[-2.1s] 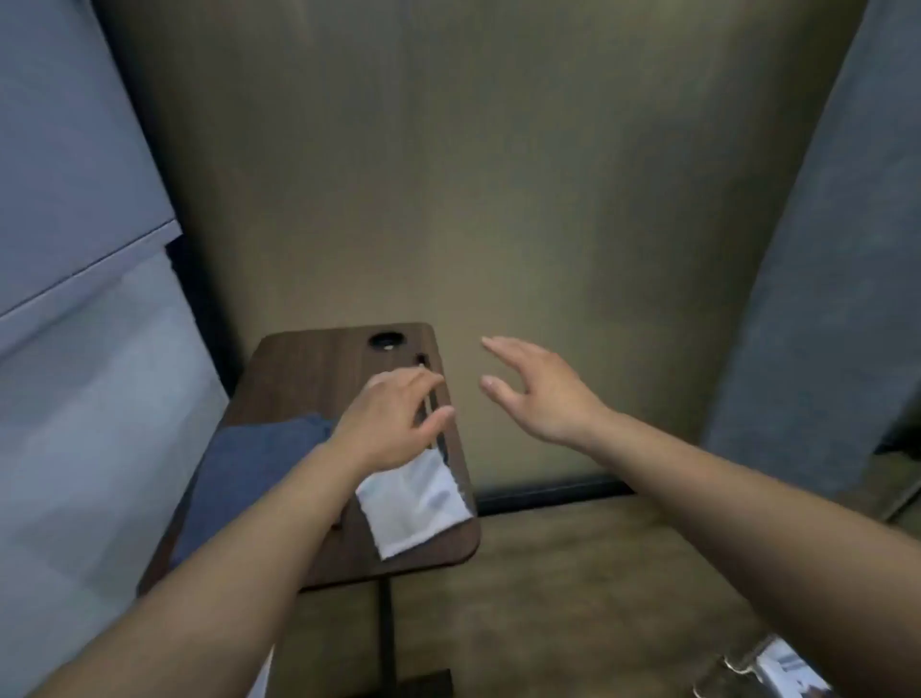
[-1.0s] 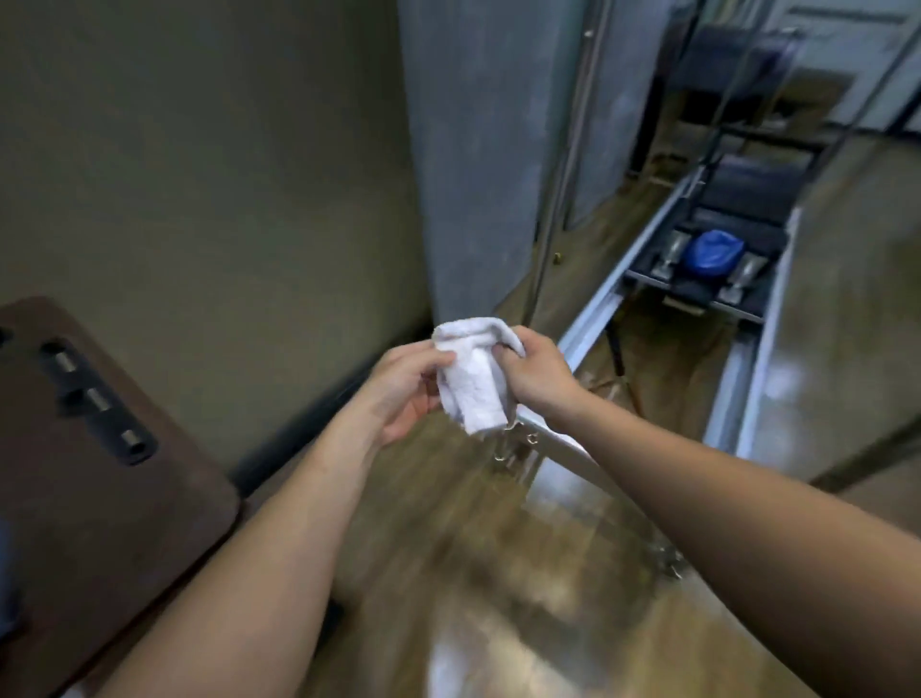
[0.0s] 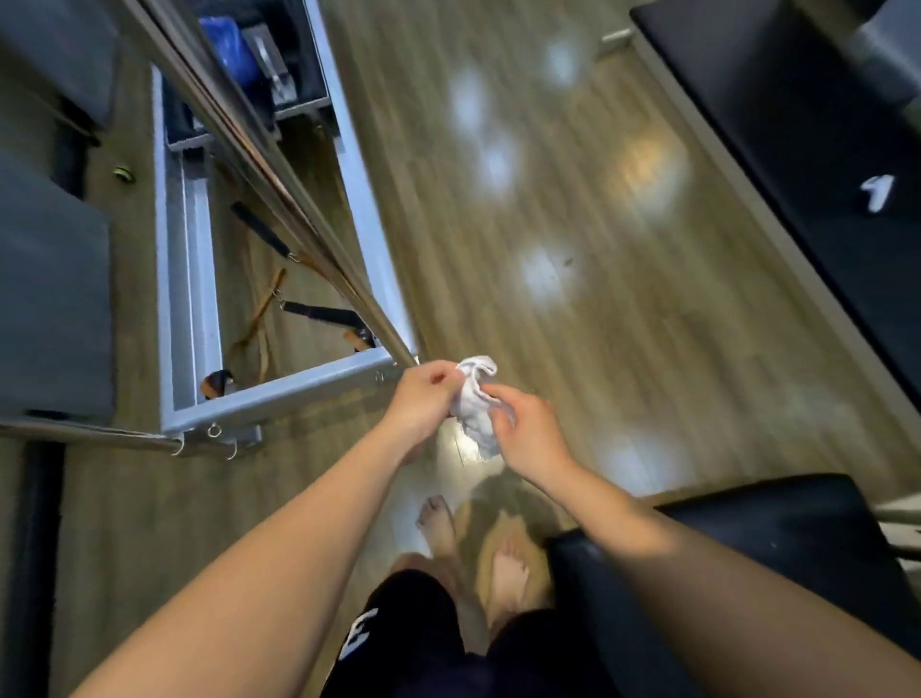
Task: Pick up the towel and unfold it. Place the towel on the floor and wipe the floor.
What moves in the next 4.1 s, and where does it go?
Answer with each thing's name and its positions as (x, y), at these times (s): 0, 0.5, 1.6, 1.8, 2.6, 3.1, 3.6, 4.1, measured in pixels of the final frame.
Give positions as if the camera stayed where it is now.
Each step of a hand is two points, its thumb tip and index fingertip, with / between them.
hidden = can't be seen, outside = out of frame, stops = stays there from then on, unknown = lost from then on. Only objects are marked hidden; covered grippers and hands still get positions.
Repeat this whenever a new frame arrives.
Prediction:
small white towel: (476, 404) (506, 336) (524, 403) (522, 400) (511, 382) (506, 369) (516, 399) (499, 344)
left hand: (456, 380)/(470, 392) (470, 341)/(470, 344) (489, 398)/(483, 402) (499, 401)/(494, 390) (503, 390)/(499, 370) (501, 377)/(494, 359) (510, 413)/(507, 397) (492, 352)/(488, 336)
right hand: (496, 414)/(477, 392) (549, 337)/(537, 337) (552, 386)/(552, 384) (544, 387)/(543, 381) (525, 382)/(513, 369) (519, 371)/(510, 357) (533, 404)/(519, 395) (513, 347)/(502, 335)

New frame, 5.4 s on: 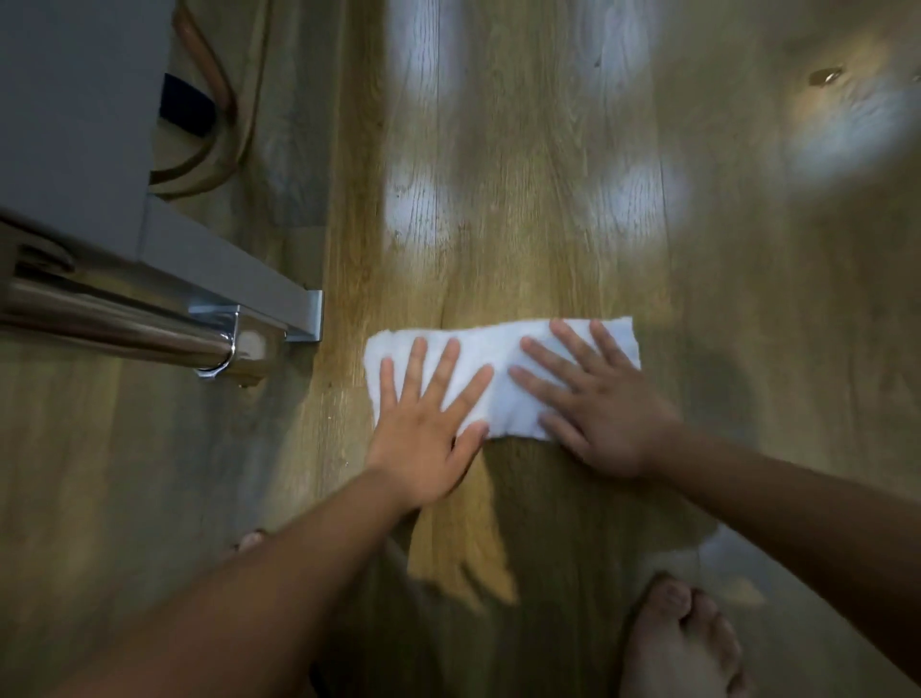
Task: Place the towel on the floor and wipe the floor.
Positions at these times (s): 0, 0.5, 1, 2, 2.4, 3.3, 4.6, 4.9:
small white towel: (502, 380) (490, 406) (502, 300) (530, 351) (553, 402) (568, 394) (521, 252) (531, 198)
left hand: (480, 416)/(482, 360) (471, 447)/(472, 386) (489, 333)/(486, 276) (512, 392)/(512, 334) (537, 441)/(536, 379) (554, 416)/(547, 362) (507, 282)/(510, 228) (511, 213)/(516, 182)
right hand: (543, 412)/(520, 362) (545, 434)/(508, 392) (539, 332)/(523, 285) (562, 387)/(546, 340) (611, 435)/(578, 388) (620, 435)/(593, 384) (560, 273)/(539, 224) (568, 219)/(548, 173)

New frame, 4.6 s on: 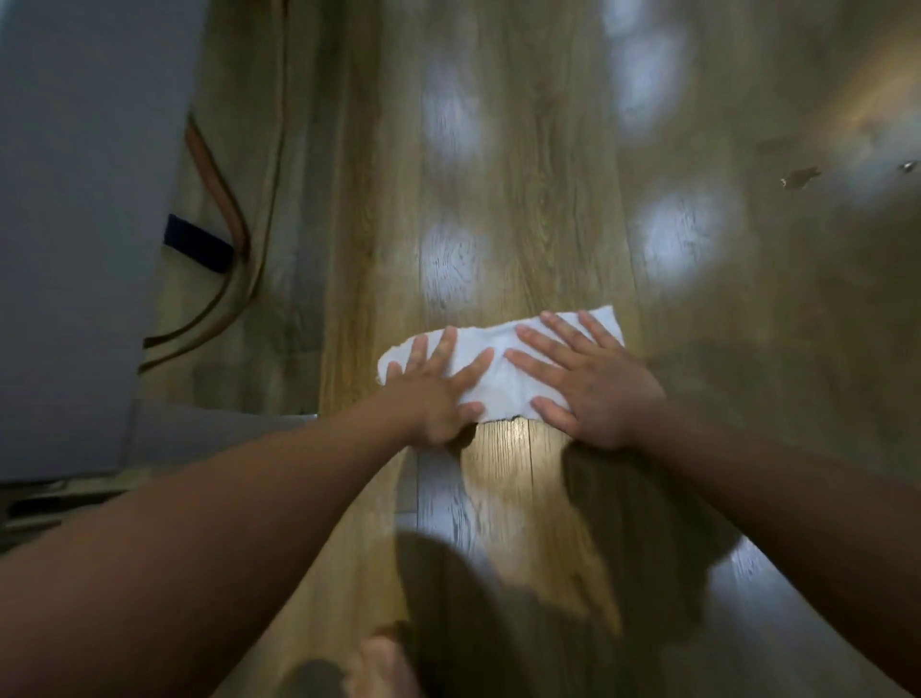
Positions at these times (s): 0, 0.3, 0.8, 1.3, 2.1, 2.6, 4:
small white towel: (499, 371) (508, 317) (505, 340) (505, 262) (498, 322) (507, 213) (494, 172)
left hand: (487, 402)/(490, 346) (488, 334)/(495, 300) (502, 377)/(497, 325) (494, 291)/(497, 252) (492, 365)/(493, 323) (490, 226)/(495, 185) (468, 203)/(482, 158)
right hand: (536, 395)/(516, 343) (543, 339)/(524, 292) (531, 368)/(521, 323) (536, 284)/(525, 248) (516, 342)/(510, 303) (544, 236)/(526, 197) (525, 198)/(501, 169)

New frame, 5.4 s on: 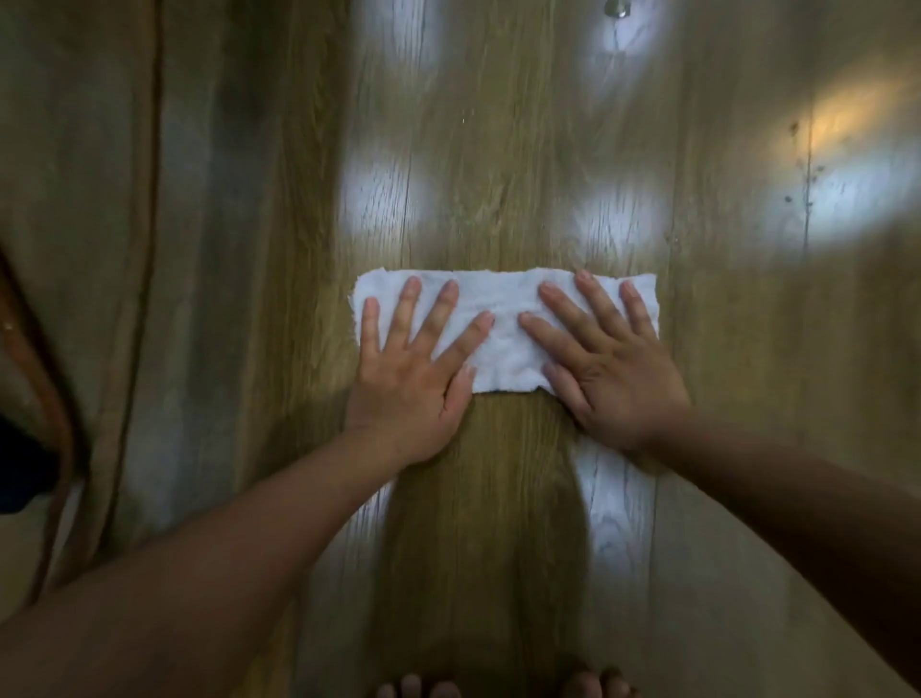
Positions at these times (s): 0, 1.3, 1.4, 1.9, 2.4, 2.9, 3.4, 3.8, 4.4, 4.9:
small white towel: (505, 330) (516, 343) (519, 297) (512, 418) (522, 288) (531, 308) (520, 426) (535, 290) (531, 288) (518, 383)
left hand: (469, 363)/(482, 308) (500, 379)/(503, 309) (501, 341)/(500, 266) (494, 489)/(496, 416) (488, 341)/(486, 266) (499, 335)/(513, 267) (489, 467)/(512, 406) (494, 315)/(511, 249) (495, 308)/(509, 260) (464, 424)/(498, 375)
right hand: (550, 360)/(529, 310) (547, 399)/(529, 335) (551, 346)/(532, 287) (546, 454)/(520, 391) (566, 313)/(549, 250) (568, 350)/(550, 292) (558, 471)/(537, 405) (580, 321)/(561, 261) (584, 314)/(560, 255) (571, 432)/(548, 371)

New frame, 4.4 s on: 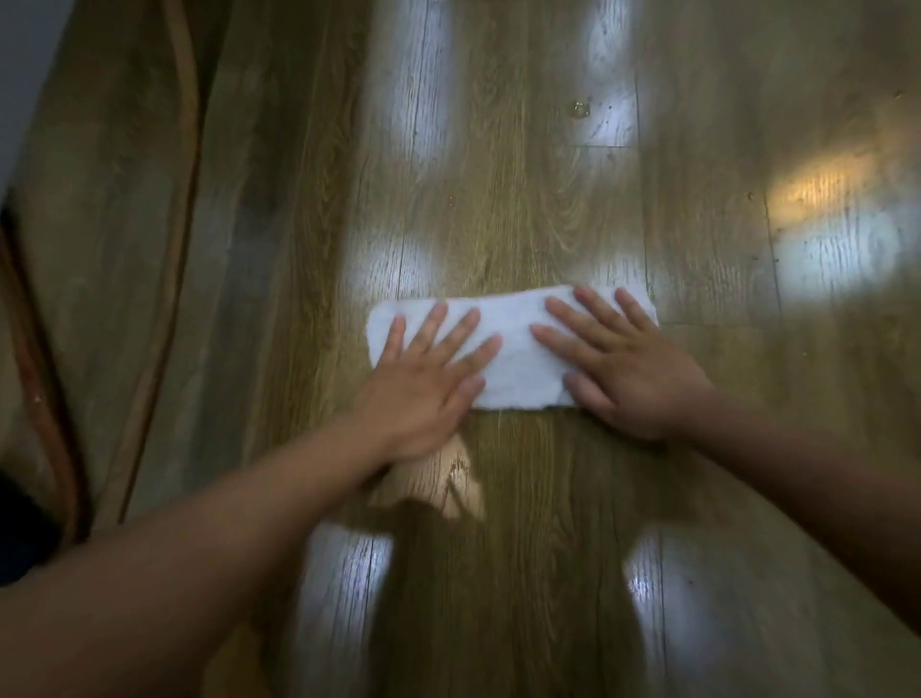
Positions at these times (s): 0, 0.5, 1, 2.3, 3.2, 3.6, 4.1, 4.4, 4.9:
small white towel: (515, 350) (508, 443) (521, 312) (521, 235) (518, 135) (502, 204) (521, 125) (524, 126) (563, 60)
left hand: (480, 369)/(493, 325) (455, 485)/(487, 435) (472, 373)/(491, 322) (485, 272)/(479, 279) (474, 134)/(475, 91) (476, 222)/(482, 180) (500, 151)/(499, 109) (509, 155)/(496, 125) (450, 97)/(454, 73)
right hand: (568, 373)/(543, 319) (564, 493)/(537, 430) (560, 335)/(537, 284) (553, 249)/(538, 202) (563, 164)/(548, 124) (525, 243)/(516, 196) (554, 141)/(536, 103) (584, 100)/(537, 104) (527, 67)/(535, 30)

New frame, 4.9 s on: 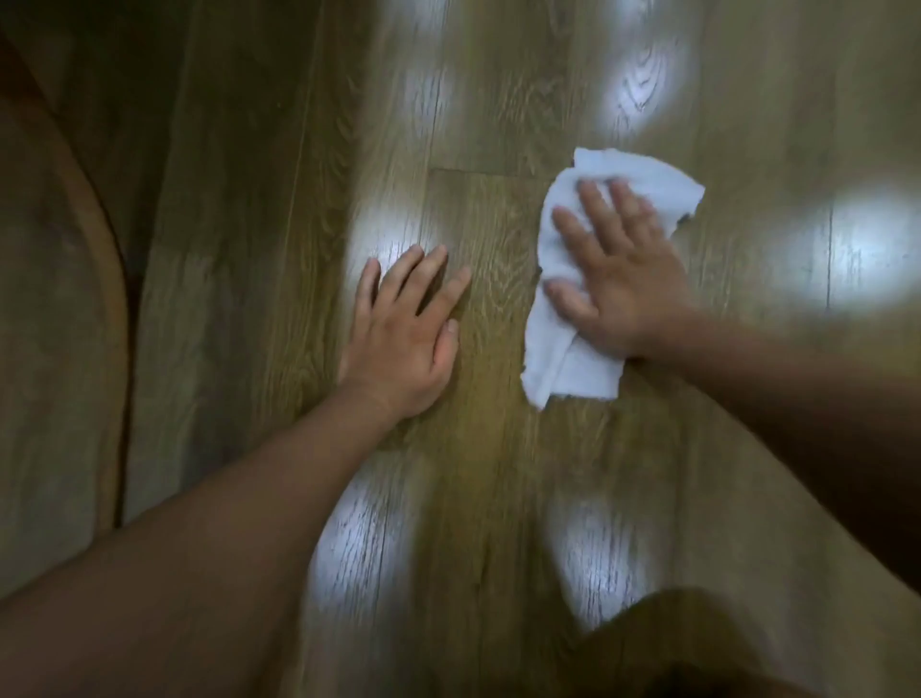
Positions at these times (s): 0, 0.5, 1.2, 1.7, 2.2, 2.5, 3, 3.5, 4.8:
small white towel: (597, 273) (553, 387) (620, 335) (513, 315) (527, 210) (551, 287) (493, 345) (541, 324) (546, 337)
left hand: (451, 324)/(458, 276) (451, 323)/(456, 276) (445, 322)/(446, 290) (444, 321)/(445, 288) (447, 321)/(437, 290) (451, 317)/(430, 271) (454, 319)/(430, 253) (445, 315)/(433, 263) (450, 318)/(433, 265)
right hand: (552, 284)/(565, 216) (531, 393)/(505, 333) (593, 327)/(582, 273) (478, 330)/(465, 267) (478, 218)/(496, 148) (517, 292)/(492, 233) (455, 352)/(432, 289) (512, 343)/(513, 280) (515, 327)/(485, 275)

